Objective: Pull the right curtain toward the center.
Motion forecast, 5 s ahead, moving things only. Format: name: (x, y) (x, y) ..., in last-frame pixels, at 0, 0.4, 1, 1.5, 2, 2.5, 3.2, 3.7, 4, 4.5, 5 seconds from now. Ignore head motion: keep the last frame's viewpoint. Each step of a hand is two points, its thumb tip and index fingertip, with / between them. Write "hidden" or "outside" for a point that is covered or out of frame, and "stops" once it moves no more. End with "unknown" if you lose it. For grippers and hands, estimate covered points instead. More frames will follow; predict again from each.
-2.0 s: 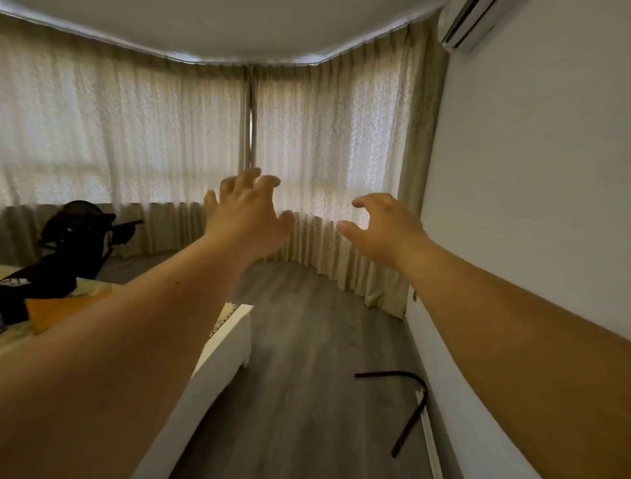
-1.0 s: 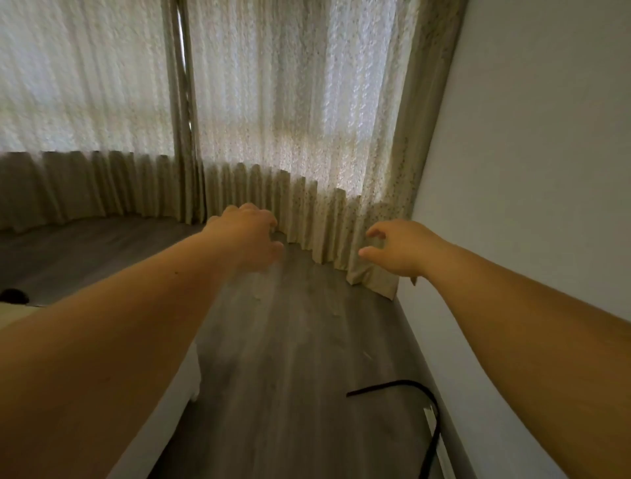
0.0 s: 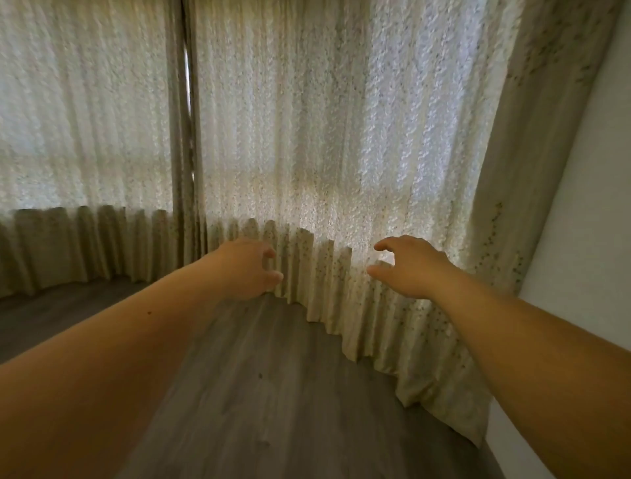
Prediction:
cream floral curtain: (91, 143) (91, 143) (91, 143) (91, 143) (91, 143) (91, 143) (142, 151) (104, 151) (88, 149) (76, 147) (47, 147)
left hand: (284, 272)/(276, 248) (247, 218)/(240, 208) (190, 189)/(185, 185) (187, 178)/(183, 174) (154, 170)/(149, 167) (157, 167)/(154, 163) (156, 165)/(150, 161) (122, 161)/(114, 156) (106, 155)/(96, 150) (95, 154)/(81, 149) (64, 150)/(40, 145)
right hand: (364, 262)/(372, 241) (303, 203)/(308, 193) (224, 189)/(227, 181) (212, 177)/(215, 171) (175, 172)/(177, 166) (174, 168)/(179, 162) (166, 153)/(179, 149) (140, 144)/(156, 143) (124, 142)/(134, 144) (105, 142)/(114, 141) (66, 140)/(70, 138)

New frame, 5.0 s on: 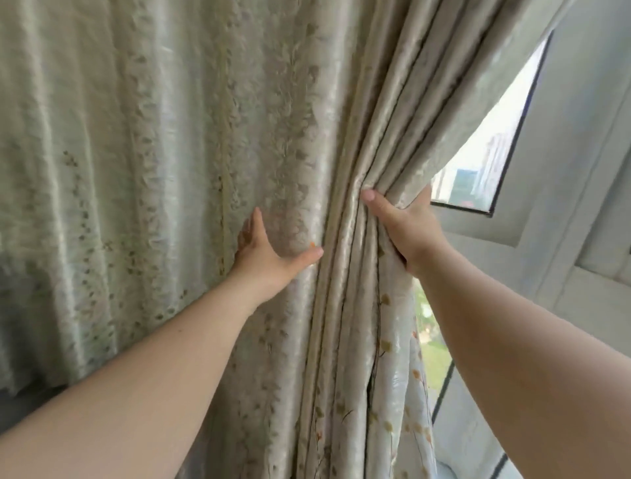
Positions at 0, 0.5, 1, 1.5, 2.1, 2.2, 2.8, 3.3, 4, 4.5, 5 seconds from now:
cream floral curtain: (266, 217) (151, 172) (76, 163) outside outside outside outside outside outside outside outside
left hand: (322, 251)/(254, 206) (190, 200)/(134, 153) (102, 180)/(47, 153) (18, 174)/outside outside outside outside outside outside outside outside
right hand: (362, 190)/(406, 175) (208, 159)/(251, 153) (107, 145)/(148, 135) (20, 134)/(66, 128) outside/(44, 131) outside/(37, 127) outside outside outside outside outside

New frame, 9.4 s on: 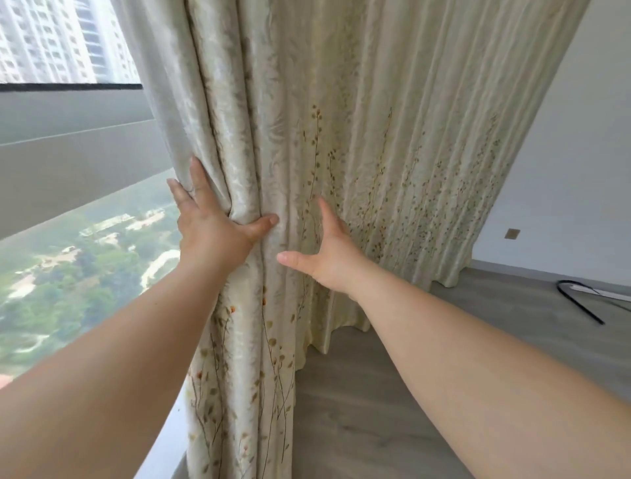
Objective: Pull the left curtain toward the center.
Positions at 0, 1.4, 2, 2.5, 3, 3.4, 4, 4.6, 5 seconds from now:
cream floral curtain: (315, 188) (399, 143) (464, 136) (488, 136) (514, 132) (523, 126) (549, 127) (535, 134) (534, 148)
left hand: (278, 214)/(190, 155) (380, 139)/(376, 127) (459, 134)/(453, 124) (485, 135)/(485, 125) (507, 136)/(509, 125) (528, 132)/(526, 125) (548, 134)/(549, 123) (531, 139)/(524, 129) (527, 154)/(516, 142)
right hand: (276, 252)/(320, 191) (389, 125)/(417, 105) (465, 125)/(496, 106) (485, 125)/(509, 113) (512, 122)/(540, 111) (534, 119)/(549, 109) (555, 118)/(565, 117) (535, 129)/(543, 126) (535, 153)/(539, 154)

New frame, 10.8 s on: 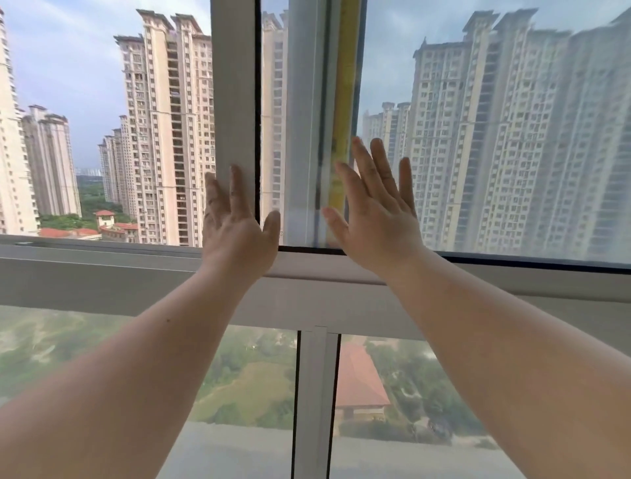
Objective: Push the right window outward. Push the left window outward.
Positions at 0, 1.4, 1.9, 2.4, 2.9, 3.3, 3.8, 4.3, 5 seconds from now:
gray-framed sliding window pane: (458, 128) (252, 192) hidden hidden hidden hidden hidden hidden hidden
left hand: (273, 208)/(228, 163) outside unknown
right hand: (327, 204)/(341, 156) outside unknown

